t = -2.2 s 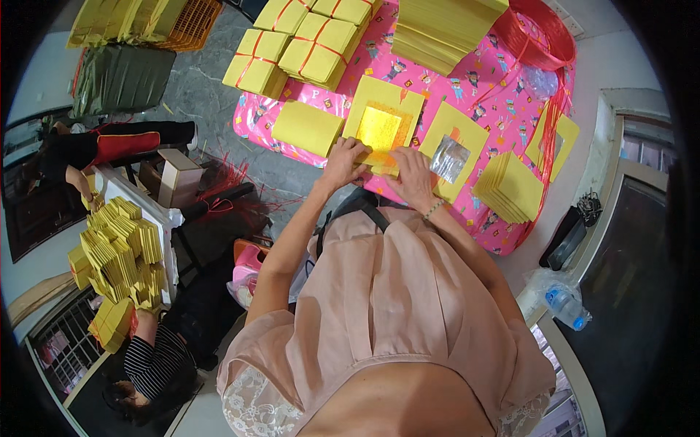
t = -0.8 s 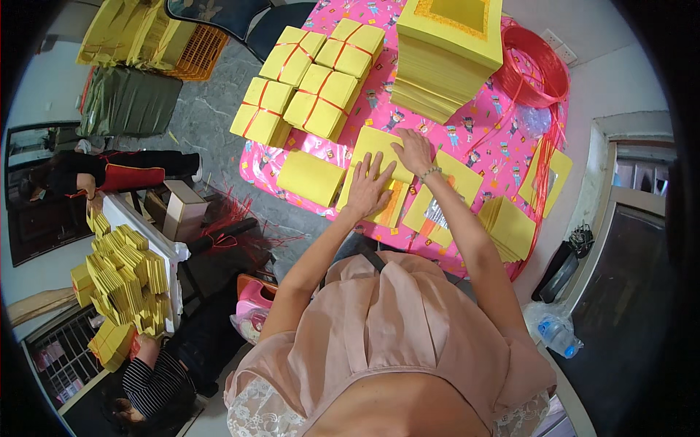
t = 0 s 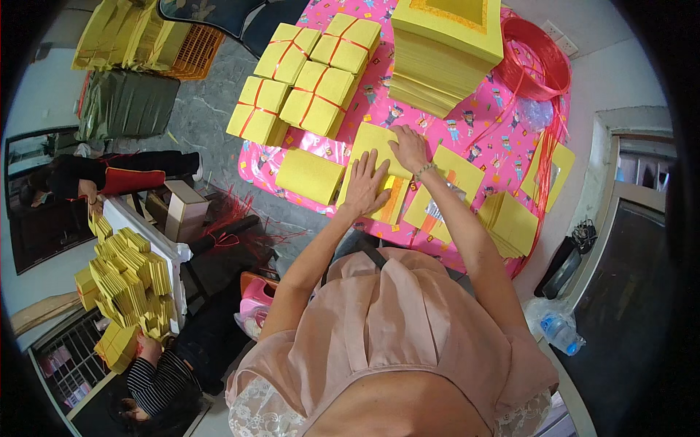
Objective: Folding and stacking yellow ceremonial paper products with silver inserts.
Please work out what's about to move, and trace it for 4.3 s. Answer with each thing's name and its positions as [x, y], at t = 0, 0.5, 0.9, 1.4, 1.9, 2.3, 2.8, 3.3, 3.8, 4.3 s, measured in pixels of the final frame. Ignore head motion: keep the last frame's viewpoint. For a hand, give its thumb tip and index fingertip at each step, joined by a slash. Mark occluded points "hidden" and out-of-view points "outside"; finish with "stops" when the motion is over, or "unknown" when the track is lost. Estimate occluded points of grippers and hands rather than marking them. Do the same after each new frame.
yellow paper sheet with gold foil: [380, 149] [379, 149] [387, 148] [387, 147] [386, 147] [387, 147] [384, 147] [389, 144] [361, 174] [307, 169]
left hand: [388, 192]/[388, 160] [389, 193]/[387, 160] [389, 192]/[388, 160] [390, 192]/[388, 161] [388, 195]/[381, 162] [387, 195]/[374, 161] [387, 191]/[375, 159] [387, 165]/[371, 163] [352, 192]/[347, 184] [301, 187]/[295, 180]
right hand: [390, 143]/[392, 129] [391, 144]/[395, 130] [393, 172]/[397, 170] [390, 176]/[392, 174] [389, 176]/[392, 172] [390, 177]/[394, 174] [391, 176]/[394, 165] [395, 172]/[394, 161] [404, 190]/[402, 177] [399, 214]/[393, 201]

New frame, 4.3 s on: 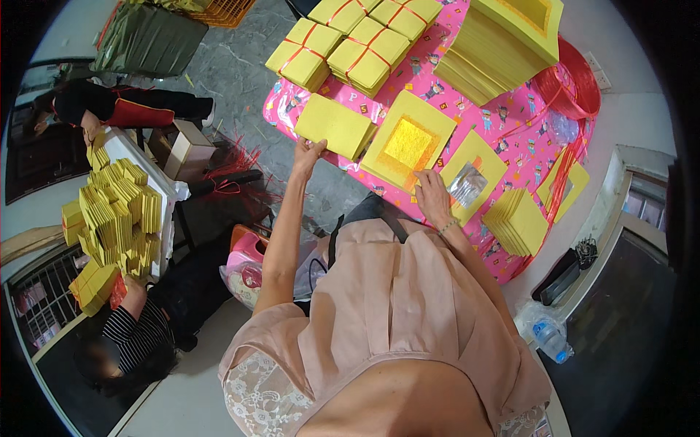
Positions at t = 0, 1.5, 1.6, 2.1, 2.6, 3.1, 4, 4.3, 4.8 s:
yellow paper sheet with gold foil: [408, 142] [408, 142] [408, 142] [416, 149] [420, 151] [437, 139] [451, 104] [451, 101] [454, 98]
left hand: [324, 141]/[319, 132] [368, 165]/[367, 151] [382, 178]/[386, 165] [385, 178]/[390, 171] [386, 178]/[390, 172] [390, 175]/[392, 165] [413, 162]/[425, 134] stops
right hand: [419, 187]/[417, 173] [411, 192]/[415, 184] [412, 190]/[415, 184] [414, 183]/[417, 182] [414, 183]/[417, 182] [411, 181]/[418, 177] [436, 120]/[445, 112] [423, 117]/[429, 106] [422, 118]/[427, 106]

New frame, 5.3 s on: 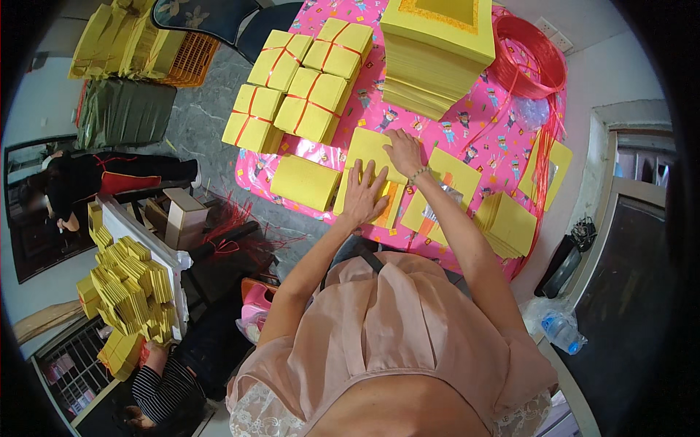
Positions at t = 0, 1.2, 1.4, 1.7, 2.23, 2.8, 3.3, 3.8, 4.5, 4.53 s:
yellow paper sheet with gold foil: [377, 154] [383, 154] [381, 154] [382, 152] [382, 153] [383, 151] [382, 151] [380, 149] [303, 173] [303, 174]
left hand: [387, 198]/[386, 168] [390, 200]/[387, 169] [389, 200]/[380, 166] [387, 201]/[370, 166] [386, 203]/[371, 169] [385, 208]/[379, 173] [384, 195]/[371, 170] [377, 165]/[373, 162] [297, 188]/[291, 182] [297, 187]/[291, 182]
right hand: [385, 148]/[388, 134] [389, 177]/[391, 174] [389, 179]/[392, 176] [388, 178]/[393, 177] [383, 177]/[392, 173] [397, 181]/[403, 180] [396, 182]/[398, 166] [393, 187]/[393, 174] [400, 215]/[397, 207] [400, 215]/[396, 207]

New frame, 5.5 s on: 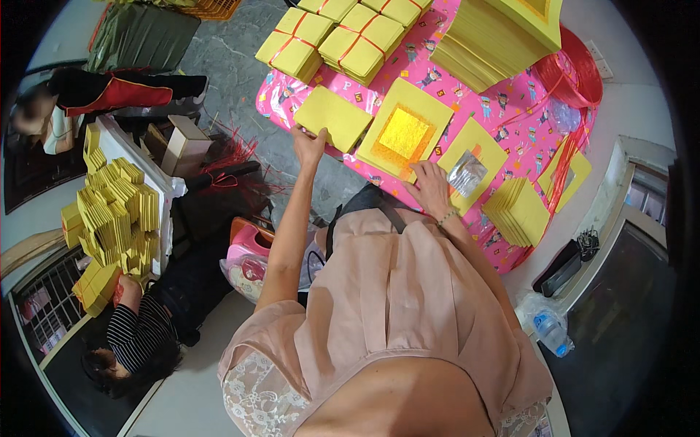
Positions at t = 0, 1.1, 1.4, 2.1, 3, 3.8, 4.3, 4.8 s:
yellow paper sheet with gold foil: [402, 130] [404, 132] [404, 131] [406, 128] [411, 109] stops
left hand: [324, 129]/[303, 125] [383, 173]/[391, 160] [385, 171]/[389, 161] [388, 168]/[391, 157] [412, 147]/[424, 121] [411, 150]/[423, 123] [411, 152]/[420, 124] [414, 156]/[421, 124]
right hand: [408, 180]/[413, 166] [410, 177]/[415, 173] [408, 179]/[415, 173] [408, 171]/[414, 167] [433, 106]/[440, 98] [418, 105]/[423, 95] [422, 111]/[427, 105] [418, 136]/[420, 133]

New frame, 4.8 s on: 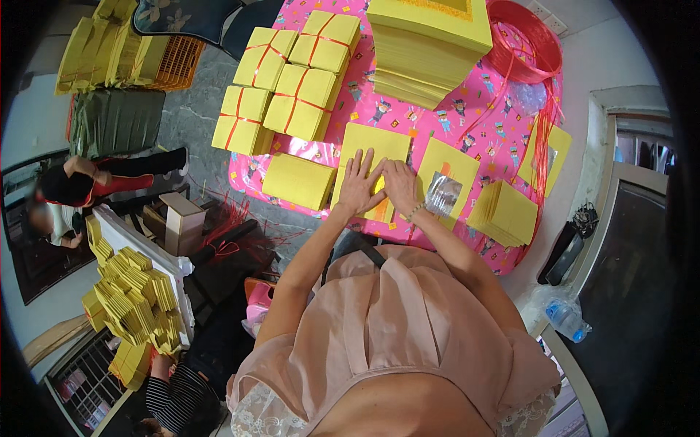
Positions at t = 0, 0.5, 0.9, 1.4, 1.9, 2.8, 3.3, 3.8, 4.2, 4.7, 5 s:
yellow paper sheet with gold foil: [376, 147] [375, 147] [376, 147] [376, 144] [376, 140] [295, 175] [301, 175] [303, 173] [299, 174] stops
left hand: [387, 192]/[385, 159] [381, 198]/[370, 164] [380, 199]/[371, 164] [377, 189]/[369, 161] [378, 154]/[371, 153] [292, 191]/[287, 188] [299, 190]/[293, 186] [299, 186]/[282, 189] [295, 189]/[277, 190] [353, 211]/[352, 193] [362, 215]/[368, 202]
right hand: [386, 171]/[387, 168] [384, 172]/[390, 170] [381, 173]/[390, 169] [386, 175]/[389, 159] [388, 173]/[389, 164] [399, 211]/[396, 201] [396, 212]/[393, 204] [389, 220]/[386, 206] [386, 220]/[383, 205] [387, 216]/[390, 212] [386, 211]/[391, 210]

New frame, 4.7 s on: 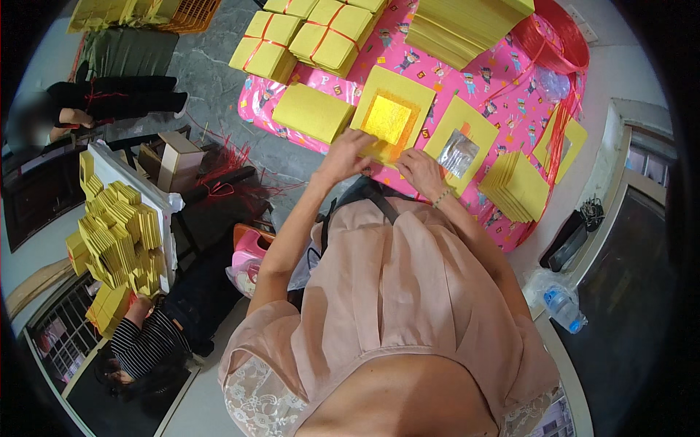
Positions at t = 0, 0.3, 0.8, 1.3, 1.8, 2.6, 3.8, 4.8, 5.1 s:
yellow paper sheet with gold foil: [388, 118] [390, 118] [388, 119] [389, 116] [394, 109] [393, 97] stops
left hand: [366, 154]/[368, 135] [373, 162]/[381, 149] [373, 161]/[377, 152] [374, 158]/[376, 153] [383, 152]/[390, 129] [404, 141]/[408, 109] [401, 148]/[397, 111] [395, 145]/[378, 107] [396, 146]/[376, 108]
right hand: [399, 167]/[402, 163] [399, 162]/[404, 161] [399, 158]/[404, 159] [394, 167]/[400, 159] [405, 145]/[410, 142] [411, 89]/[415, 79] [402, 97]/[407, 85] [399, 123]/[405, 120] [396, 122]/[405, 118]

